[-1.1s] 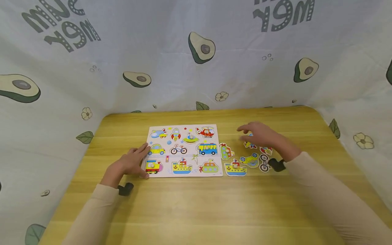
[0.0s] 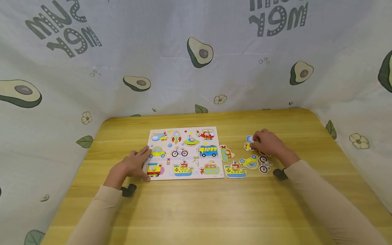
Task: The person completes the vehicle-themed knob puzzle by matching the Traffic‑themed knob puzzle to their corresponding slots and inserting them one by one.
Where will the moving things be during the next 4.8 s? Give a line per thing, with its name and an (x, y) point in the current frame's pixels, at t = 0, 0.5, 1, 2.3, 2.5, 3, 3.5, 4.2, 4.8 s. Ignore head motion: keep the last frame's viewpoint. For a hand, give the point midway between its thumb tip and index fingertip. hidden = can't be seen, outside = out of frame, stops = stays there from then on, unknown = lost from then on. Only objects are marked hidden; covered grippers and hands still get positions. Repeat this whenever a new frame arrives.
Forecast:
airplane puzzle piece: (251, 143) (250, 143) (248, 142) (237, 137) (224, 132) (183, 134) (165, 139) (161, 139) (160, 138)
right hand: (260, 144) (262, 143) (260, 144) (249, 137) (235, 132) (193, 133) (173, 140) (168, 138) (166, 137)

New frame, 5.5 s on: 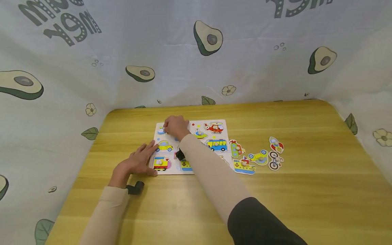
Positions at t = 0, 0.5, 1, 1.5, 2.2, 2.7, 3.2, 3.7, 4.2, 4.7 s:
rocket puzzle piece: (276, 144) (276, 144) (276, 144) (276, 144) (279, 145) (279, 148) (280, 143) (254, 137) (228, 132) (208, 131)
right hand: (170, 130) (172, 129) (193, 133) (280, 144) (292, 147) (288, 150) (290, 144) (263, 137) (236, 133) (214, 131)

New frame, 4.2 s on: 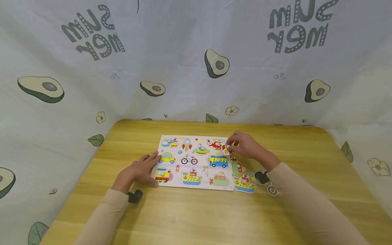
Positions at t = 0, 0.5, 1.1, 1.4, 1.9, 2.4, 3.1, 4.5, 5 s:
rocket puzzle piece: (227, 148) (208, 145) (193, 142) (186, 147) stops
right hand: (235, 150) (214, 145) (199, 141) (193, 147) (192, 148) (193, 147) (193, 146) (249, 148) (284, 170)

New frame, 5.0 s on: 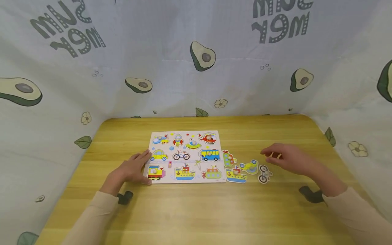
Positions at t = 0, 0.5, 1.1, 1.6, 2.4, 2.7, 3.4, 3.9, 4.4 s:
yellow car puzzle piece: (250, 167) (250, 167) (251, 168) (252, 161) (250, 164) (250, 164) (246, 158) (237, 152) (207, 153)
right hand: (272, 159) (265, 169) (260, 173) (260, 164) (256, 162) (256, 163) (255, 157) (245, 152) (213, 151)

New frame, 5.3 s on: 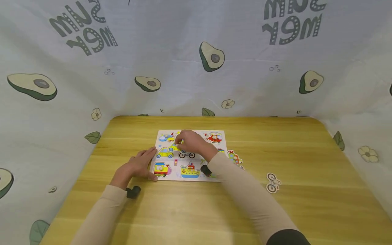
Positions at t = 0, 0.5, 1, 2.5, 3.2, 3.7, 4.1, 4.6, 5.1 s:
yellow car puzzle piece: (176, 148) (165, 153) stops
right hand: (184, 147) (176, 150) (174, 150) (170, 151) (171, 150) (230, 155) (270, 163) (252, 175) (254, 178)

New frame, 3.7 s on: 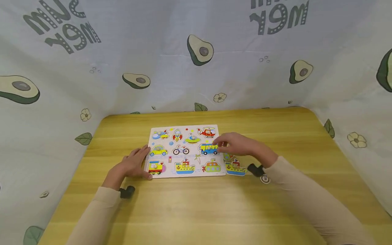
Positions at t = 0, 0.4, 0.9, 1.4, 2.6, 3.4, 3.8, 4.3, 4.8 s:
ship puzzle piece: (235, 168) (235, 168) (235, 169) (238, 171) (211, 171) (184, 170) stops
right hand: (223, 149) (262, 155) (245, 168) (247, 171) (220, 170) (191, 169) (192, 169) stops

